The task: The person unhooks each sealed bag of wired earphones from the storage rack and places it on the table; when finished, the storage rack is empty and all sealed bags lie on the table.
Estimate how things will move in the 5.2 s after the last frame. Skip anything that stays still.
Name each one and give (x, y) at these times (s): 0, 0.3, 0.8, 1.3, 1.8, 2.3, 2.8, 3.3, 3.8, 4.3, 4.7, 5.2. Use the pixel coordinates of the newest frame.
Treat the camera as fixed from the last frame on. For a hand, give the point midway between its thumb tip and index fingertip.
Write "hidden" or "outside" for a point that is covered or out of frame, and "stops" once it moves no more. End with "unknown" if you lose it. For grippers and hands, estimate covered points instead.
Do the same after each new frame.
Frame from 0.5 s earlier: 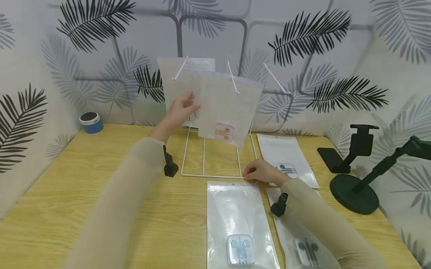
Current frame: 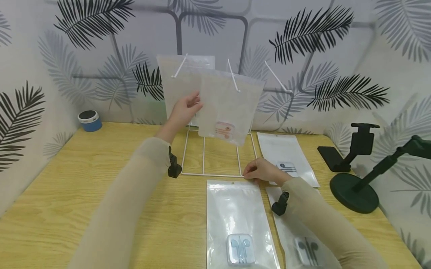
sealed bag with pink earphones: (228, 108) (229, 108) (226, 108) (226, 112) (226, 120) (229, 127) (233, 132) (224, 140) (204, 157) (183, 174) (173, 186) (167, 204)
left hand: (204, 101) (205, 108) (207, 113) (209, 116) (208, 123) (210, 128) (210, 132) (204, 140) (187, 155) (169, 172) (160, 180) (154, 191)

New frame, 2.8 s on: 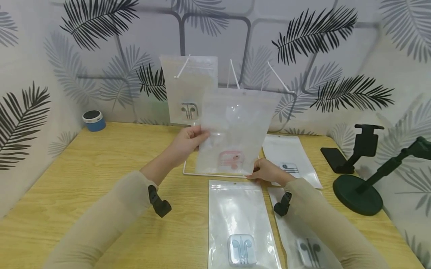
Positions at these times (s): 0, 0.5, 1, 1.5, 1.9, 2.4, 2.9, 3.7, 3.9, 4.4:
sealed bag with pink earphones: (235, 132) (227, 140) (206, 157) (185, 174) (175, 185) (169, 204) (169, 215) (170, 222) stops
left hand: (213, 132) (206, 140) (189, 155) (172, 171) (162, 179) (156, 191) (153, 204) (147, 213) (145, 209) (155, 168)

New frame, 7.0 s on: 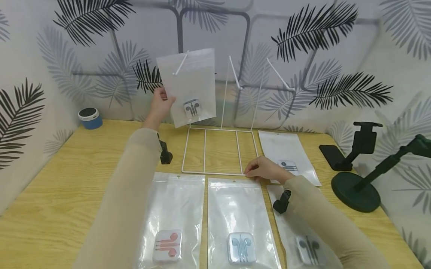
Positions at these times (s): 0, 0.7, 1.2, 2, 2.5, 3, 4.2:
sealed bag with black earphones: (189, 88) (188, 90) (187, 93) (186, 100) (184, 108) (180, 115) (160, 129)
left hand: (176, 96) (175, 94) (173, 95) (172, 99) (169, 106) (164, 113) (149, 123)

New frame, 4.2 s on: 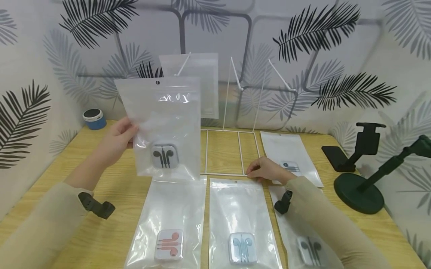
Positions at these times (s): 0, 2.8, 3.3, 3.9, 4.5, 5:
sealed bag with black earphones: (162, 129) (99, 199) (100, 206) (101, 209) (100, 211) (108, 210)
left hand: (151, 124) (92, 185) (93, 189) (94, 190) (94, 195) (86, 172)

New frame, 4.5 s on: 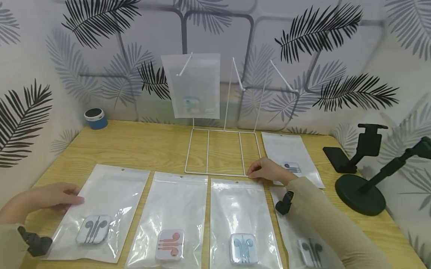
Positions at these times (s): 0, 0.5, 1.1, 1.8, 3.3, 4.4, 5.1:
sealed bag with black earphones: (102, 212) (127, 207) stops
sealed bag with teal earphones: (193, 86) (193, 86) (193, 86) (193, 86) (192, 87) (191, 91) (190, 95)
left hand: (95, 195) (87, 172) (129, 128) (165, 91) (176, 86) (174, 88) (171, 87)

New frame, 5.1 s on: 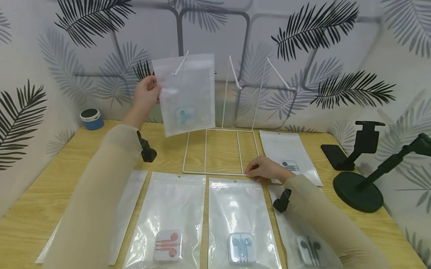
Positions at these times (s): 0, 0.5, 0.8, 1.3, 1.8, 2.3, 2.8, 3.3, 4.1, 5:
sealed bag with teal earphones: (187, 94) (184, 98) (183, 101) (181, 107) (177, 113) (175, 118) (171, 115) (140, 100) (144, 124) (155, 136)
left hand: (167, 86) (165, 89) (162, 91) (159, 94) (156, 100) (154, 103) (147, 101) (117, 90) (128, 111) (139, 120)

